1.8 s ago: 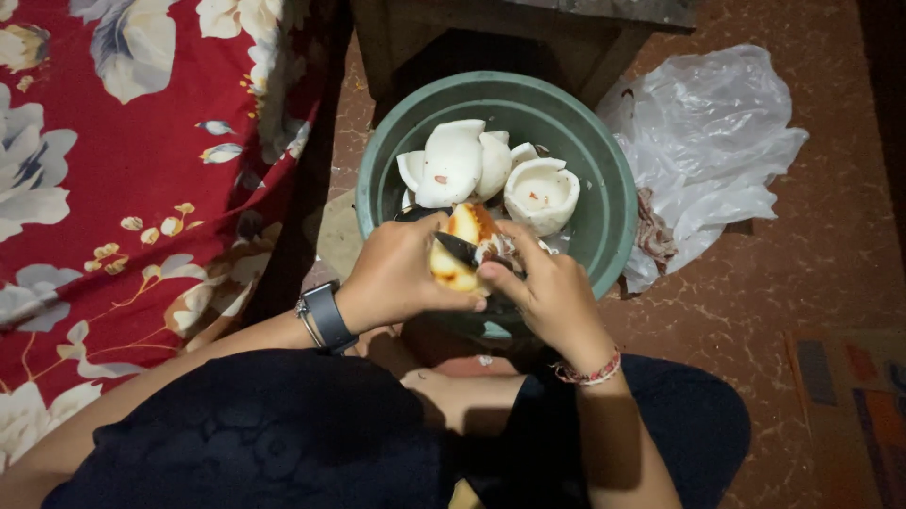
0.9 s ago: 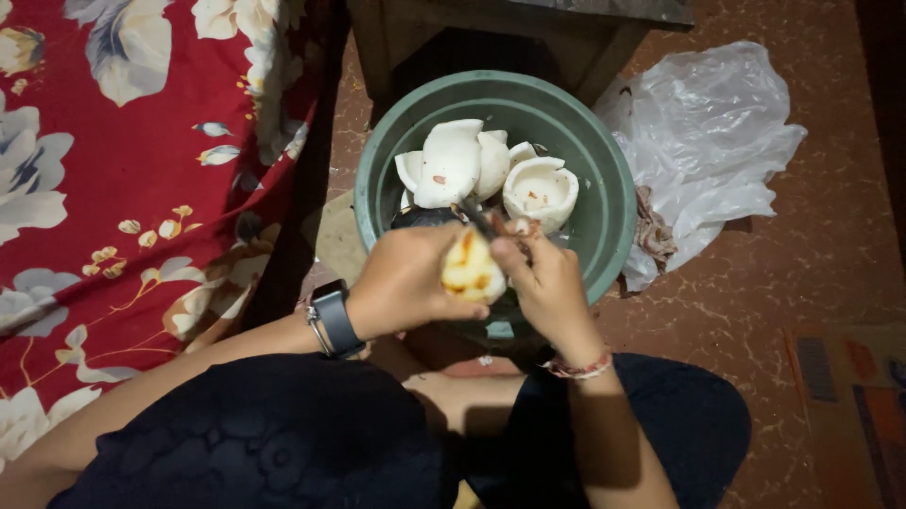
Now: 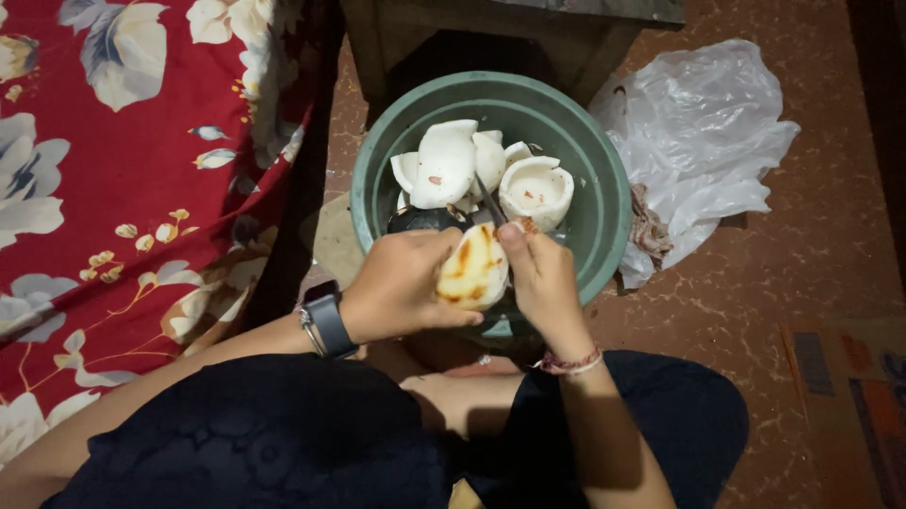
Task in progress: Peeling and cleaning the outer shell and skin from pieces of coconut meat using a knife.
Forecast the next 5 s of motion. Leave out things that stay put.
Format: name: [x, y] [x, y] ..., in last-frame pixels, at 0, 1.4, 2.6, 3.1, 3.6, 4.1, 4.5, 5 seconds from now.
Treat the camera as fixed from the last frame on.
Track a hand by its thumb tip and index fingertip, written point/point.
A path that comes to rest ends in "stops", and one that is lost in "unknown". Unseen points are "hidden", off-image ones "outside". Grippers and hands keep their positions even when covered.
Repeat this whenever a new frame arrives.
knife with wooden handle: [500, 222] [486, 261] [488, 226] [495, 237] [494, 244] [475, 236] [498, 214] [537, 238]
coconut piece with brown and yellow patches: [474, 267] [463, 261] [471, 260] [467, 250] [468, 261] [467, 273] [485, 311] [449, 223]
left hand: [480, 320]/[468, 253] [477, 316]/[461, 252] [474, 305]/[455, 249] [475, 298]/[455, 242] [470, 303]/[457, 244] [468, 314]/[453, 253] [464, 354]/[481, 290] [473, 255]/[451, 200]
right hand: [508, 231]/[511, 254] [489, 271]/[504, 245] [496, 230]/[499, 238] [508, 236]/[500, 227] [502, 243]/[496, 232] [480, 242]/[495, 236] [501, 222]/[511, 216] [511, 243]/[531, 203]

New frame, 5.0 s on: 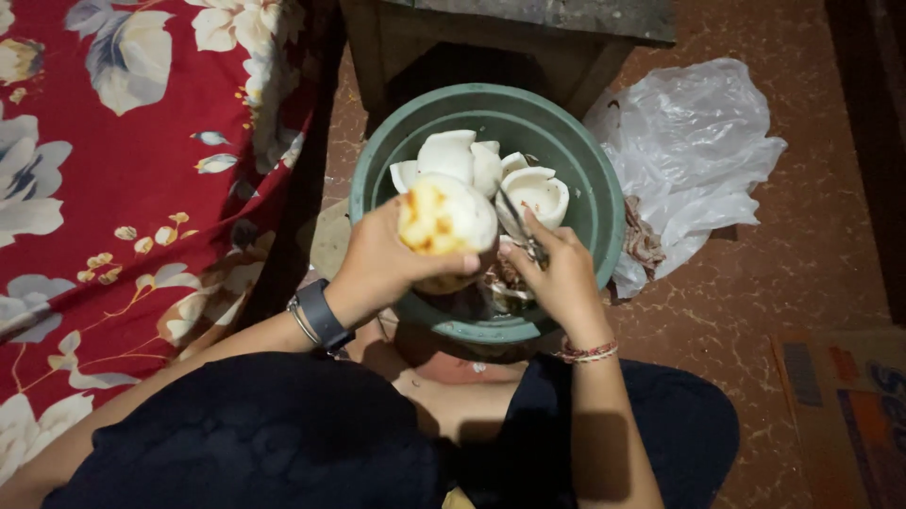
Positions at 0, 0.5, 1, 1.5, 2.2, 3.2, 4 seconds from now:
knife with wooden handle: [532, 246] [564, 234] [507, 256] [471, 273] [465, 267] [460, 268] [494, 234]
coconut piece with brown and yellow patches: [447, 229] [483, 241] [447, 257] [438, 261] [438, 259] [438, 259] [449, 250]
left hand: [470, 260]/[449, 208] [457, 240]/[474, 224] [420, 200]/[449, 228] [413, 199]/[439, 229] [415, 200]/[440, 221] [415, 200]/[441, 222] [428, 203]/[446, 223]
right hand: [507, 250]/[527, 212] [552, 220]/[524, 235] [502, 256]/[500, 211] [468, 291]/[480, 220] [462, 279]/[478, 216] [457, 278]/[478, 212] [495, 230]/[495, 214]

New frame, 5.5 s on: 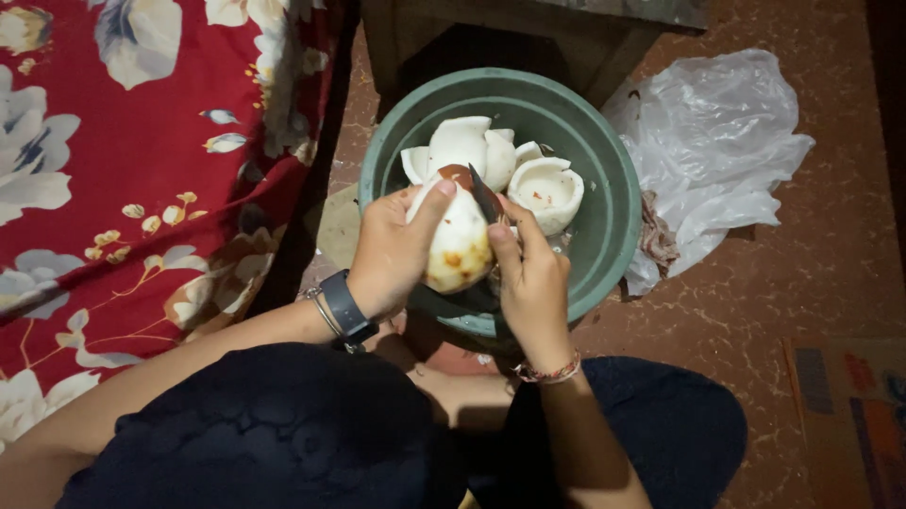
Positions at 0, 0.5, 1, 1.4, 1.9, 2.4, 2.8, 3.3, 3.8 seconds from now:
knife with wooden handle: [495, 218] [523, 234] [507, 246] [500, 243] [503, 238] [518, 211] [508, 233] [509, 215] [518, 216]
coconut piece with brown and yellow patches: [453, 230] [463, 208] [469, 218] [463, 225] [466, 221] [481, 255] [469, 230] [475, 239] [482, 245]
left hand: [447, 188]/[467, 199] [445, 191]/[462, 197] [458, 225]/[478, 199] [458, 227]/[477, 207] [464, 224]/[478, 213] [480, 259]/[490, 236] [463, 226]/[483, 215] [480, 244]/[492, 221] [484, 254]/[482, 234]
right hand: [497, 223]/[500, 200] [514, 232]/[515, 188] [502, 253]/[521, 188] [494, 249]/[514, 195] [505, 239]/[515, 193] [523, 215]/[522, 218] [511, 233]/[515, 191] [515, 222]/[514, 206] [525, 217]/[522, 197]

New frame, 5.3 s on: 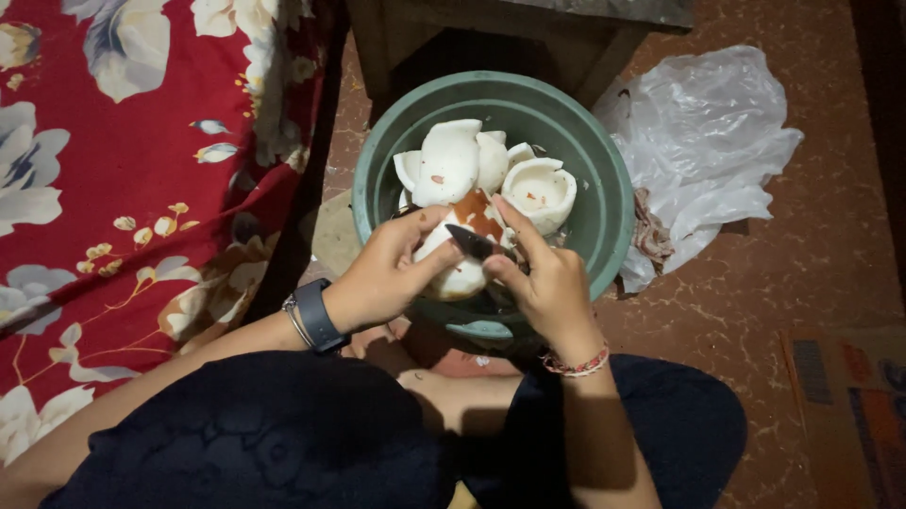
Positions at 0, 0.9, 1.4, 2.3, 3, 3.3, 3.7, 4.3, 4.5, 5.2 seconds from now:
knife with wooden handle: [493, 253] [492, 268] [484, 281] [481, 297] [491, 268] [493, 281] [499, 282] [489, 273] [492, 275] [490, 245]
coconut piece with brown and yellow patches: [463, 246] [468, 250] [464, 262] [455, 301] [461, 297] [458, 283] [457, 293] [459, 303] [462, 297] [474, 303]
left hand: [461, 251]/[475, 228] [467, 278]/[481, 250] [465, 298]/[480, 251] [451, 306]/[480, 274] [468, 316]/[480, 266] [459, 299]/[484, 262] [467, 311]/[487, 280] [470, 315]/[486, 275] [478, 308]/[483, 275] [485, 324]/[483, 286]
right hand: [484, 259]/[502, 199] [486, 274]/[512, 194] [466, 293]/[490, 207] [473, 312]/[491, 248] [482, 286]/[489, 247] [482, 299]/[487, 221] [491, 297]/[495, 232] [483, 286]/[494, 245] [485, 286]/[495, 238] [485, 254]/[502, 249]

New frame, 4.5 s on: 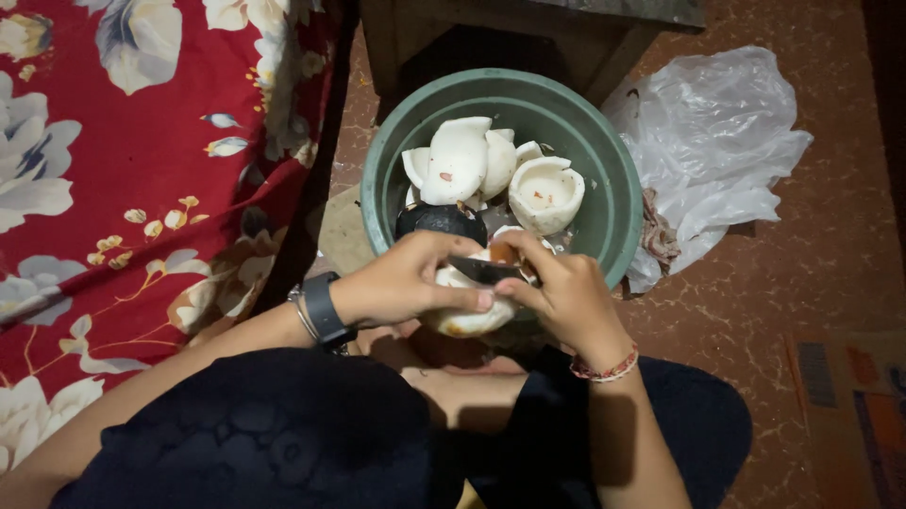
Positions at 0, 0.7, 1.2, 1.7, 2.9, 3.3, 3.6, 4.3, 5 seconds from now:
knife with wooden handle: [498, 273] [496, 243] [489, 266] [498, 222] [512, 255] [508, 267] [500, 245] [509, 250] [550, 229]
coconut piece with brown and yellow patches: [469, 294] [481, 300] [470, 278] [479, 296] [483, 279] [478, 282] [476, 286] [486, 286] [493, 270]
left hand: [485, 306]/[489, 272] [492, 321]/[489, 284] [483, 301]/[487, 271] [487, 327]/[485, 293] [485, 299]/[495, 272] [482, 303]/[496, 272] [483, 302]/[486, 279] [477, 301]/[495, 267] [472, 286]/[489, 256]
right hand: [492, 284]/[502, 236] [492, 252]/[509, 246] [483, 275]/[501, 229] [496, 231]/[500, 242] [516, 258]/[509, 228] [503, 274]/[511, 229] [496, 246]/[508, 235] [512, 256]/[512, 229] [534, 241]/[538, 195]

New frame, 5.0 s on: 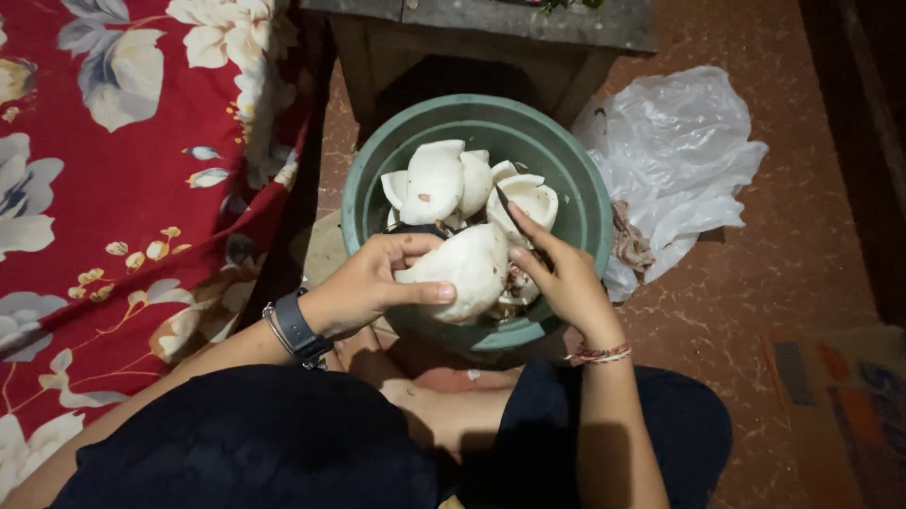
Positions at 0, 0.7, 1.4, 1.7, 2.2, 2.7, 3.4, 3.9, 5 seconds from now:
knife with wooden handle: [525, 240] [565, 242] [594, 242] [589, 240] [582, 233] [543, 256] [561, 247] [574, 236] [556, 247]
coconut piece with brown and yellow patches: [459, 273] [458, 150] [502, 180] stops
hollow coconut piece with tan skin: [518, 286] [518, 286] [518, 286] [498, 264] [486, 258] [446, 250] [460, 237] [460, 235] [436, 255]
left hand: [450, 295]/[466, 268] [456, 174]/[453, 155] [507, 249]/[518, 239] [499, 303]/[504, 298] [475, 218]/[493, 227] [422, 201]/[449, 202] [432, 194]/[458, 184] [491, 253]/[449, 180] [491, 270]/[453, 213]
right hand: [511, 252]/[513, 209] [543, 233]/[558, 228] [571, 231]/[574, 230] [564, 233]/[569, 229] [563, 228]/[568, 221] [528, 234]/[522, 248] [548, 230]/[550, 236] [545, 232]/[533, 212] [547, 234]/[542, 200]

